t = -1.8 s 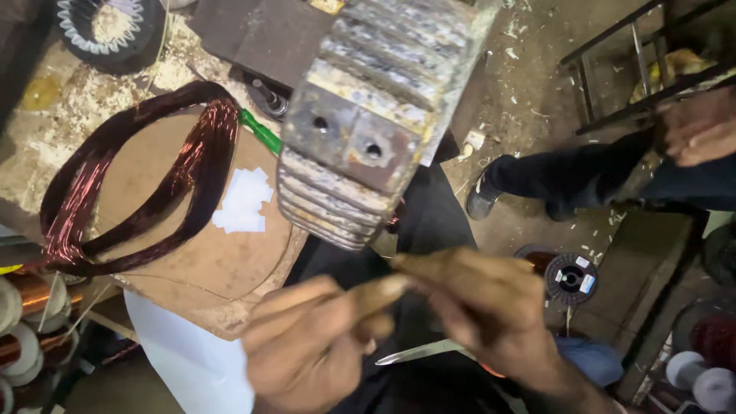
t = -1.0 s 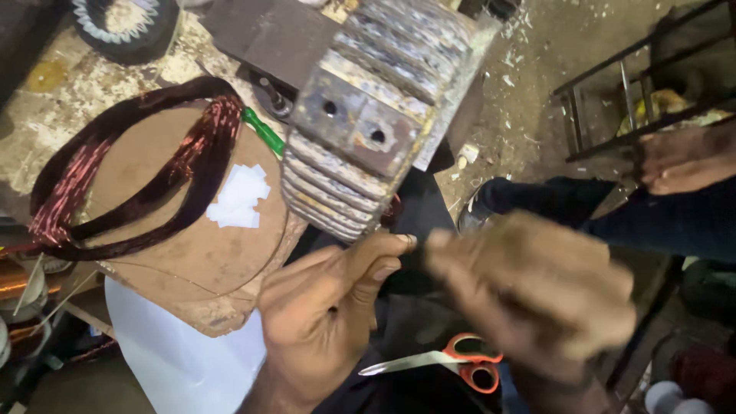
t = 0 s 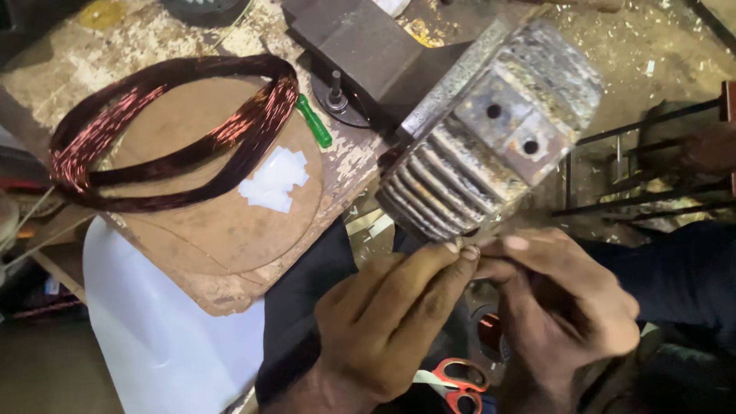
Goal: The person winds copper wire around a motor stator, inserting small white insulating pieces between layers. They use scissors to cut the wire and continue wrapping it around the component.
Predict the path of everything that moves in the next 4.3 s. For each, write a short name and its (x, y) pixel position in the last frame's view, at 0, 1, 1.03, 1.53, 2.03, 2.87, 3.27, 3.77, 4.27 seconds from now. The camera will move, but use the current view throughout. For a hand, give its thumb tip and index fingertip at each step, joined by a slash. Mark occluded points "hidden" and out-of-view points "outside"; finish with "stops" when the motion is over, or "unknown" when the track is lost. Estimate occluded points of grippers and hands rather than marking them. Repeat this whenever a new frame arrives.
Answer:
copper wire coil: hidden hidden hidden (163, 104) (132, 99) (221, 386) outside (491, 360) (519, 365)
left hand: (454, 281)/(460, 250) (191, 148)/(183, 130) (192, 144)/(185, 127) (162, 102)/(173, 81) (129, 65)/(130, 45) (124, 242)/(104, 219) (400, 371)/(374, 327) (444, 265)/(442, 255) outside/(521, 408)
right hand: (490, 255)/(514, 241) (585, 287)/(601, 283) (596, 294)/(618, 281) (476, 331)/(479, 319) (366, 326)/(371, 313) outside outside outside outside

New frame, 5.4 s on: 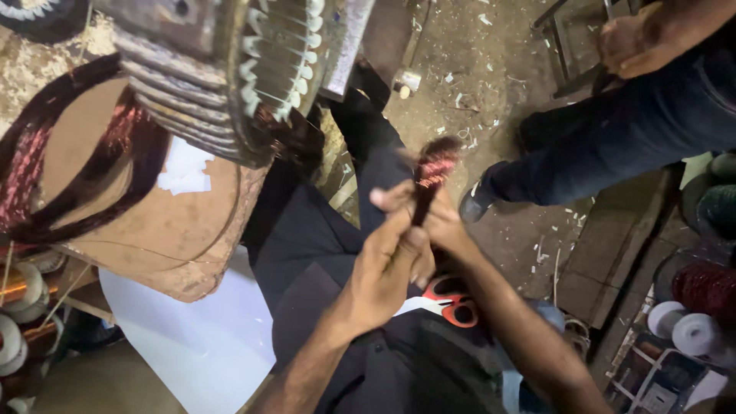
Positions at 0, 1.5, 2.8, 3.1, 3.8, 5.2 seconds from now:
copper wire coil: (430, 190) (391, 216) (362, 227) (421, 204) (410, 93) (363, 113)
left hand: (412, 229)/(433, 222) (312, 221)/(324, 259) (293, 230)/(305, 258) (343, 223)/(354, 244) (215, 77)/(232, 56) (227, 76)/(228, 54)
right hand: (387, 195)/(402, 162) (459, 231)/(474, 224) (413, 208)/(410, 178) (361, 269)/(350, 192) (351, 128)/(381, 65) (359, 53)/outside

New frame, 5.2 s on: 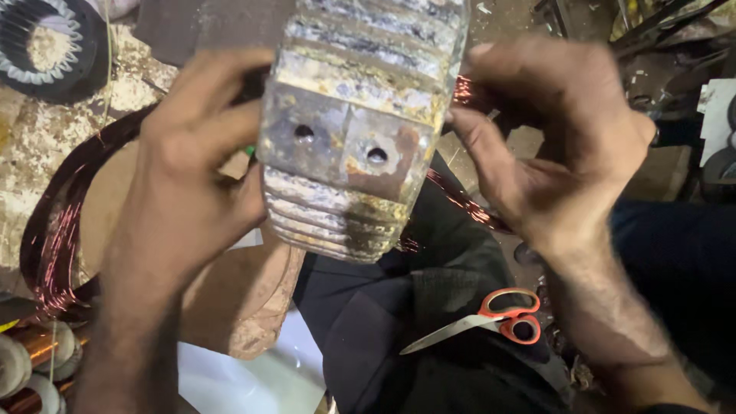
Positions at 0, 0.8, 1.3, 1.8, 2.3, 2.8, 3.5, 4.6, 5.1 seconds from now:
copper wire coil: (466, 173) (451, 181) (459, 192) (449, 187) (456, 194) (450, 187) (477, 166) (484, 186) (488, 182)
left hand: (301, 139)/(304, 118) (309, 81)/(279, 59) (324, 110)/(291, 102) (295, 110)/(285, 85) (321, 115)/(296, 58) (304, 112)/(275, 85) (268, 107)/(253, 87) (292, 127)/(295, 98) (314, 97)/(322, 83)
right hand: (453, 105)/(487, 49) (450, 114)/(456, 97) (439, 123)/(447, 96) (450, 123)/(451, 101) (466, 121)/(458, 106) (453, 121)/(451, 96) (492, 234)/(485, 211) (560, 257)/(548, 251) (529, 242)/(525, 234)

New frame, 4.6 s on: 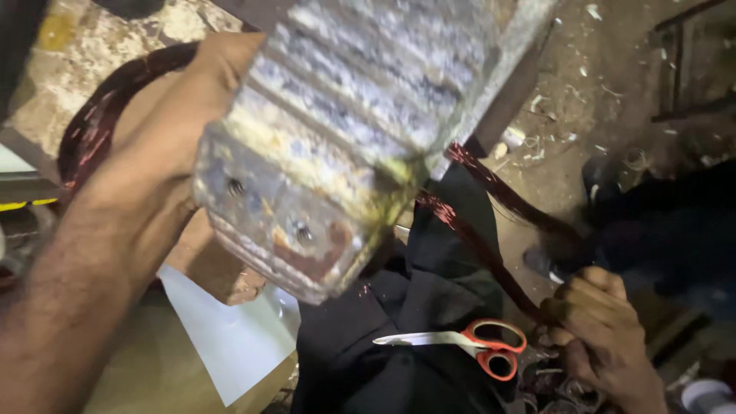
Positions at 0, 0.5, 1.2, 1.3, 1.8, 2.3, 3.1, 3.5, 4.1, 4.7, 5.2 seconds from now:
copper wire coil: (500, 230) (508, 227) (478, 246) stops
small white insulating piece: hidden hidden (248, 193) (255, 186) (309, 216) (325, 282) (346, 311) (469, 232) hidden hidden hidden
left hand: (315, 116)/(328, 84) (350, 87)/(366, 71) (247, 200)/(241, 180) (262, 199)/(248, 175) (269, 230)/(252, 199) (289, 276)/(292, 272) (325, 294)/(330, 294) (232, 282)/(214, 184) (272, 297)/(272, 49) (247, 203)/(234, 174) (243, 228)/(240, 191)
right hand: (561, 322)/(550, 312) (533, 295)/(533, 285) (337, 239)/(324, 216) (298, 210)/(280, 178) (339, 207)/(333, 190) (348, 285)/(340, 264) (378, 317)/(362, 302) (495, 251)/(498, 246) (473, 144)/(479, 126) (433, 257)/(432, 243) (289, 233)/(264, 212)

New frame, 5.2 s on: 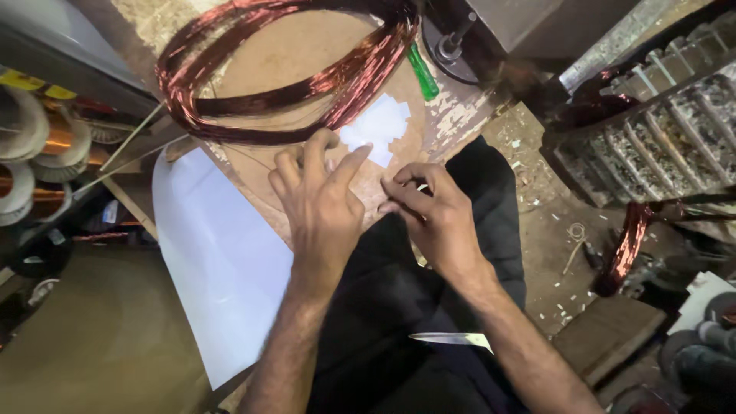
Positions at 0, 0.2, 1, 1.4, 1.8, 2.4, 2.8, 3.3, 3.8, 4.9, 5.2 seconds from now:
copper wire coil: (627, 244) (627, 244) (627, 244) (627, 244) (627, 244) (627, 244) (627, 244) (627, 244) (627, 244) (587, 222) (585, 219)
small white insulating piece: (377, 154) (376, 151) (434, 226) (450, 257) (473, 274) (630, 182) hidden hidden hidden hidden hidden
left hand: (345, 188)/(367, 149) (340, 179)/(361, 138) (420, 235)/(421, 208) (425, 241)/(435, 238) (462, 266)/(454, 255) (534, 233)/(461, 82) (519, 250)/(463, 116) (483, 229)/(457, 145) (386, 191)/(401, 169) (548, 315)/(562, 316) (553, 316)/(560, 313)
right hand: (386, 205)/(383, 175) (394, 208)/(387, 177) (449, 239)/(447, 217) (457, 265)/(463, 248) (492, 289)/(494, 265) (644, 209)/(668, 196) (600, 191)/(622, 173) (563, 221)/(595, 183) (685, 284)/(689, 256) (598, 261)/(597, 264) (618, 259)/(623, 250)

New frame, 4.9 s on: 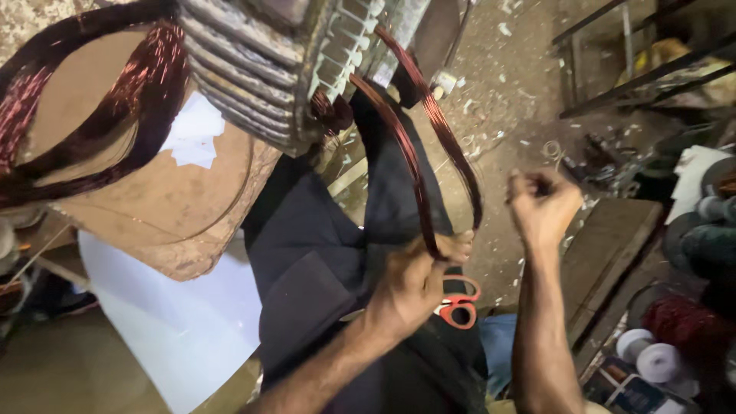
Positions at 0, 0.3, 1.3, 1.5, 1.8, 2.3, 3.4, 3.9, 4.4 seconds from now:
orange-handled scissors: (443, 306) (443, 306) (443, 306) (443, 306) (443, 306) (443, 306) (443, 306) (442, 296) (405, 267)
copper wire coil: (420, 149) (423, 147) (437, 122) (437, 122) (426, 122) (429, 138) (449, 147) stops
small white insulating piece: hidden hidden hidden hidden hidden hidden (335, 233) (303, 213) (292, 224)
left hand: (444, 254)/(453, 251) (448, 253)/(449, 249) (312, 164)/(303, 161) outside outside (288, 11)/outside (341, 244)/(342, 222) (312, 216)/(314, 198) (300, 227)/(301, 209)
right hand: (514, 178)/(515, 181) (524, 170)/(529, 158) (560, 171)/(558, 166) (527, 108)/(531, 104) (389, 57)/(411, 18) (398, 43)/(412, 34) (424, 277)/(427, 261) (481, 288)/(468, 297) (391, 331)/(388, 290)

